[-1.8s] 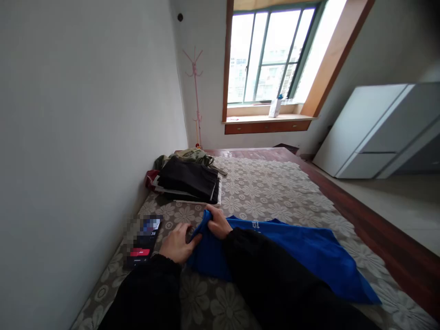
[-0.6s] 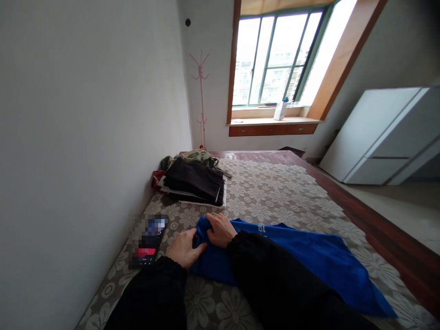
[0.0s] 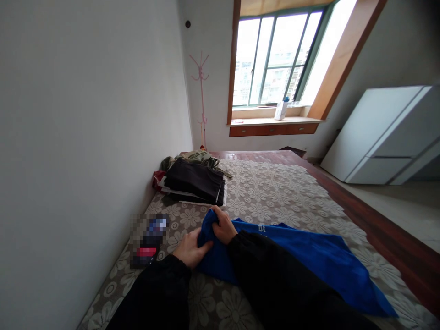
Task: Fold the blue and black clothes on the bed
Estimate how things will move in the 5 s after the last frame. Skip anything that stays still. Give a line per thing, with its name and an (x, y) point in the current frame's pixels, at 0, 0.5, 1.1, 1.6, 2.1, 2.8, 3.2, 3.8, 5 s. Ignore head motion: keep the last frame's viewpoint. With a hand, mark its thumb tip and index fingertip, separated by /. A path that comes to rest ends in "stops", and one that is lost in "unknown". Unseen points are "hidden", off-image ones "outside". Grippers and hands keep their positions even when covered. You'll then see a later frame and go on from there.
blue sports shirt: (292, 250) (295, 252) (303, 254) (306, 255) (269, 259) (266, 261) (258, 257) (272, 257) (286, 261)
left hand: (213, 244)/(212, 238) (210, 245)/(203, 219) (217, 243)/(207, 217) (212, 251)/(211, 219) (213, 245)/(211, 220) (205, 227)/(205, 221) (226, 258)/(217, 228) (236, 288)/(250, 266) (250, 289)/(261, 280)
right hand: (215, 226)/(208, 217) (204, 220)/(203, 212) (205, 231)/(207, 223) (222, 237)/(215, 225) (236, 227)/(235, 214) (245, 222)/(245, 211) (239, 225)/(237, 210) (287, 256)/(277, 232) (314, 258)/(301, 232)

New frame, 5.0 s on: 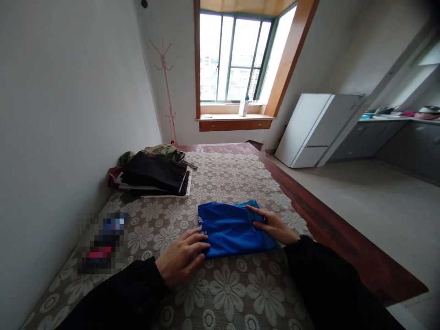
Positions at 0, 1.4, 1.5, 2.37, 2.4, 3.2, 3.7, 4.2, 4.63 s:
left hand: (202, 258)/(212, 250) (208, 235)/(204, 212) stops
right hand: (252, 223)/(246, 206) (248, 220)/(253, 208) (248, 220)/(252, 211) (254, 220)/(257, 203) (254, 220)/(258, 203) (251, 226)/(247, 212) (253, 225)/(248, 209) (251, 226)/(244, 212) (258, 224)/(246, 206)

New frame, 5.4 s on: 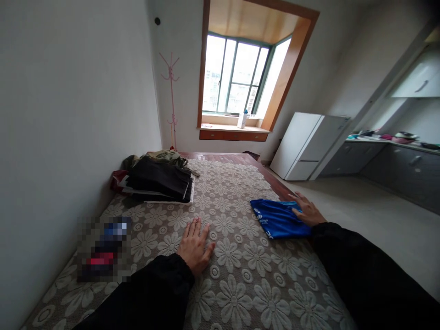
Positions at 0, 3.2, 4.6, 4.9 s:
black trousers: (159, 176) (211, 227) stops
right hand: (292, 209)/(287, 195) (190, 261)/(183, 230) (191, 259)/(183, 237) (191, 258)/(183, 235)

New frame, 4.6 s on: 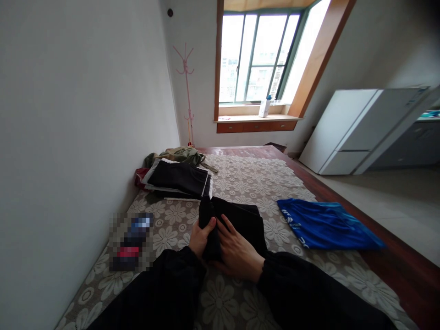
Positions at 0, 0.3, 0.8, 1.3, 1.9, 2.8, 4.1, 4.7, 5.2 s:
black trousers: (232, 228) (232, 229) (232, 228) (232, 228) (231, 229) (232, 229) (238, 229) (264, 222) (257, 224)
left hand: (216, 217)/(214, 217) (216, 217)/(214, 218) (216, 218)/(215, 216) (217, 218)/(215, 216) (215, 216)/(214, 214) (215, 217)/(214, 215) (206, 212)/(217, 216) (217, 221)/(206, 208) (223, 237)/(224, 216)
right hand: (212, 262)/(202, 237) (212, 261)/(202, 236) (211, 261)/(206, 224) (211, 261)/(208, 222) (211, 261)/(205, 223) (210, 260)/(206, 222) (256, 227)/(253, 223) (286, 209)/(287, 209) (272, 226)/(257, 218)

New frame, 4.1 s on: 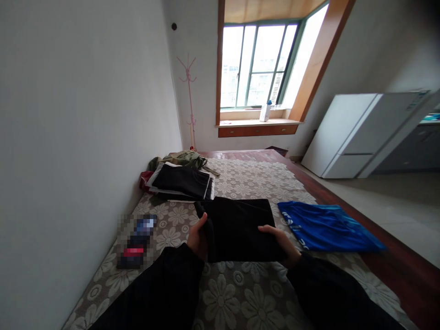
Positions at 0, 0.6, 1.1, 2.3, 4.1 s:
black trousers: (239, 230) (263, 223) (257, 225) (239, 233) (257, 242)
left hand: (208, 213)/(219, 217) (218, 222)/(208, 209) (224, 236)/(226, 217) (223, 234)/(224, 226) (196, 216)/(192, 211)
right hand: (256, 228)/(253, 225) (284, 210)/(286, 210) (271, 226)/(257, 219) (235, 273)/(232, 226) (314, 229)/(316, 230)

